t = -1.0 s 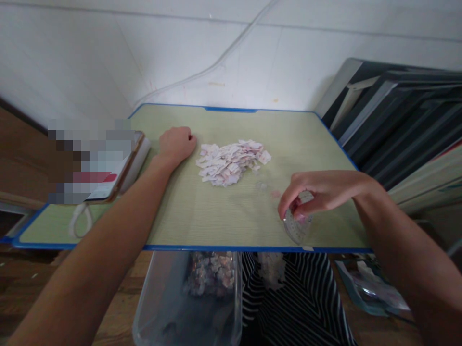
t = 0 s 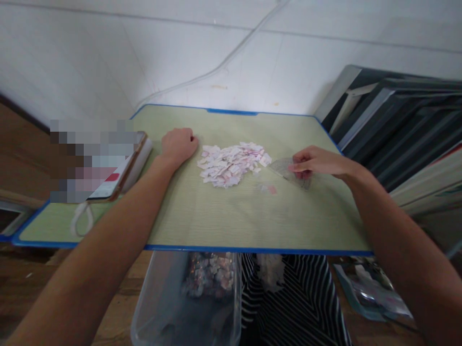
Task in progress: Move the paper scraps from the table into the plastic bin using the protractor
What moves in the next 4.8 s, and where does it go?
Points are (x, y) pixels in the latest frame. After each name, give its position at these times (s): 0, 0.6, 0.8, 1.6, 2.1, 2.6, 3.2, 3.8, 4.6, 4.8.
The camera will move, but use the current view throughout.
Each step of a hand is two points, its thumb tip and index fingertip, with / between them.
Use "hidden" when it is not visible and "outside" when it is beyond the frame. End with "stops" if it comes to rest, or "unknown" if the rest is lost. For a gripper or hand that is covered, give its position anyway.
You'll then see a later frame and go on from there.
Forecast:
clear plastic protractor: (290, 171) (272, 184) (273, 182) (263, 193) (265, 193) (265, 195) (276, 189) (310, 226) (301, 212) (294, 190)
right hand: (284, 171)/(301, 175) (263, 188)/(280, 188) (265, 182)/(281, 182) (258, 196)/(275, 196) (260, 195)/(276, 196) (260, 196)/(276, 195) (270, 189)/(286, 190) (301, 233)/(321, 214) (294, 218)/(312, 208) (286, 194)/(306, 190)

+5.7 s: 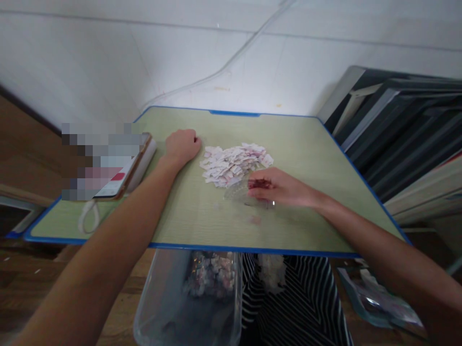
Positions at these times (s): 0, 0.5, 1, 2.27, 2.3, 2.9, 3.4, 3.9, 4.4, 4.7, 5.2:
clear plastic protractor: (248, 194) (245, 203) (260, 184) (220, 231) (220, 231) (234, 210) (225, 234) (228, 235) (243, 193) (284, 156) (282, 162)
pink paper scrap: (256, 220) (241, 209) (236, 204) hidden hidden hidden hidden hidden hidden hidden hidden
translucent scrap: (255, 210) (255, 210) (255, 210) (214, 253) (214, 253) hidden hidden hidden hidden hidden hidden
right hand: (245, 196)/(258, 197) (240, 204)/(254, 204) (253, 184)/(268, 185) (218, 233)/(215, 224) (217, 234)/(214, 226) (230, 206)/(231, 208) (224, 234)/(221, 233) (226, 235)/(222, 235) (250, 184)/(244, 188) (276, 155)/(280, 151) (273, 166)/(278, 161)

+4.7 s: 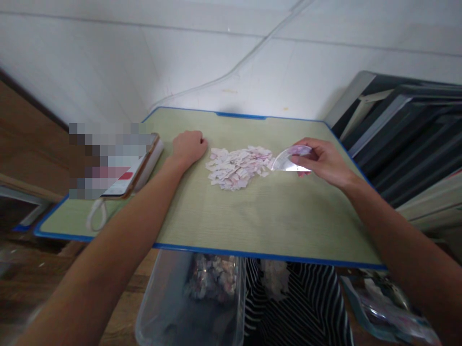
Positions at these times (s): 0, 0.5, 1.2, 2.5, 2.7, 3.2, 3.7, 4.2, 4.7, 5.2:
clear plastic protractor: (291, 161) (289, 166) (288, 179) (287, 172) (288, 176) (290, 180) (289, 176) (283, 180) (281, 180) (286, 181)
square white paper scrap: hidden hidden hidden (265, 183) (267, 188) (270, 193) (270, 193) (265, 194) stops
triangular white paper scrap: hidden (267, 181) (269, 195) (278, 196) stops
right hand: (283, 159)/(287, 155) (280, 170)/(284, 165) (280, 182)/(283, 177) (278, 174)/(285, 170) (279, 178)/(285, 175) (281, 181)/(291, 178) (280, 179)/(290, 177) (280, 182)/(284, 181) (275, 178)/(278, 179) (281, 182)/(288, 181)

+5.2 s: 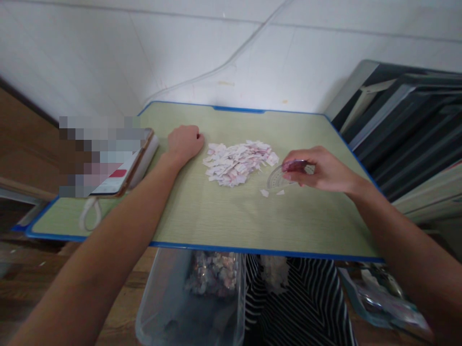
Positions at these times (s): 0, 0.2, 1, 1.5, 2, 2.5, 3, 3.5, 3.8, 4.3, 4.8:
clear plastic protractor: (286, 176) (286, 178) (292, 189) (299, 174) (293, 213) (289, 199) (294, 223) (303, 228) (315, 231) (300, 247) (308, 227)
square white paper scrap: (264, 192) (264, 192) (282, 218) (286, 226) (291, 243) (295, 249) (298, 237) (303, 241) (316, 250) (265, 273) hidden
triangular white paper scrap: (281, 192) (281, 192) (276, 213) (280, 224) (280, 224) (280, 224) (307, 240) (312, 247) stops
right hand: (280, 177)/(288, 176) (279, 179)/(285, 179) (284, 192)/(289, 193) (290, 177)/(295, 174) (285, 216)/(292, 212) (281, 202)/(290, 198) (289, 227)/(292, 219) (301, 238)/(304, 223) (317, 245)/(312, 227) (300, 260)/(302, 245) (307, 239)/(308, 223)

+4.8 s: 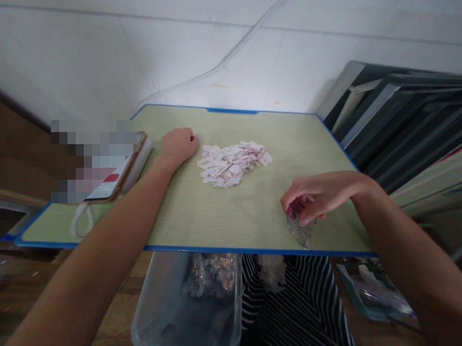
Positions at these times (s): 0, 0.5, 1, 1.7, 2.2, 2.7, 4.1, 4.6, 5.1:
clear plastic protractor: (302, 225) (302, 216) (303, 226) (292, 209) (287, 162) (279, 164) (273, 175) (246, 200) (251, 215)
triangular white paper scrap: (308, 244) (308, 247) (310, 254) hidden hidden hidden hidden hidden hidden
right hand: (300, 237)/(302, 221) (300, 227)/(300, 215) (304, 239)/(302, 224) (290, 218)/(296, 207) (273, 165)/(288, 161) (268, 169)/(282, 165) (264, 172)/(279, 174) (240, 198)/(255, 200) (243, 219)/(259, 212)

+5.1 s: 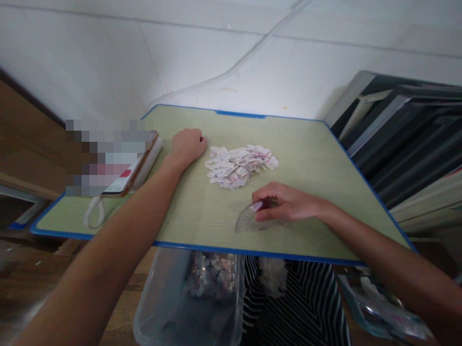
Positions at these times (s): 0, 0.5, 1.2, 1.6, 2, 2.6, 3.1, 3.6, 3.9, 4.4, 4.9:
clear plastic protractor: (257, 217) (244, 205) (229, 229) (226, 236) (226, 228) (225, 238) (229, 209) (219, 214) (214, 228) (213, 239) (252, 184)
right hand: (249, 220)/(265, 215) (237, 204)/(241, 202) (229, 231)/(225, 226) (223, 238)/(218, 233) (223, 229)/(220, 223) (227, 247)/(213, 236) (229, 220)/(220, 198) (228, 220)/(210, 204) (222, 232)/(201, 214) (222, 245)/(199, 229) (259, 187)/(252, 174)

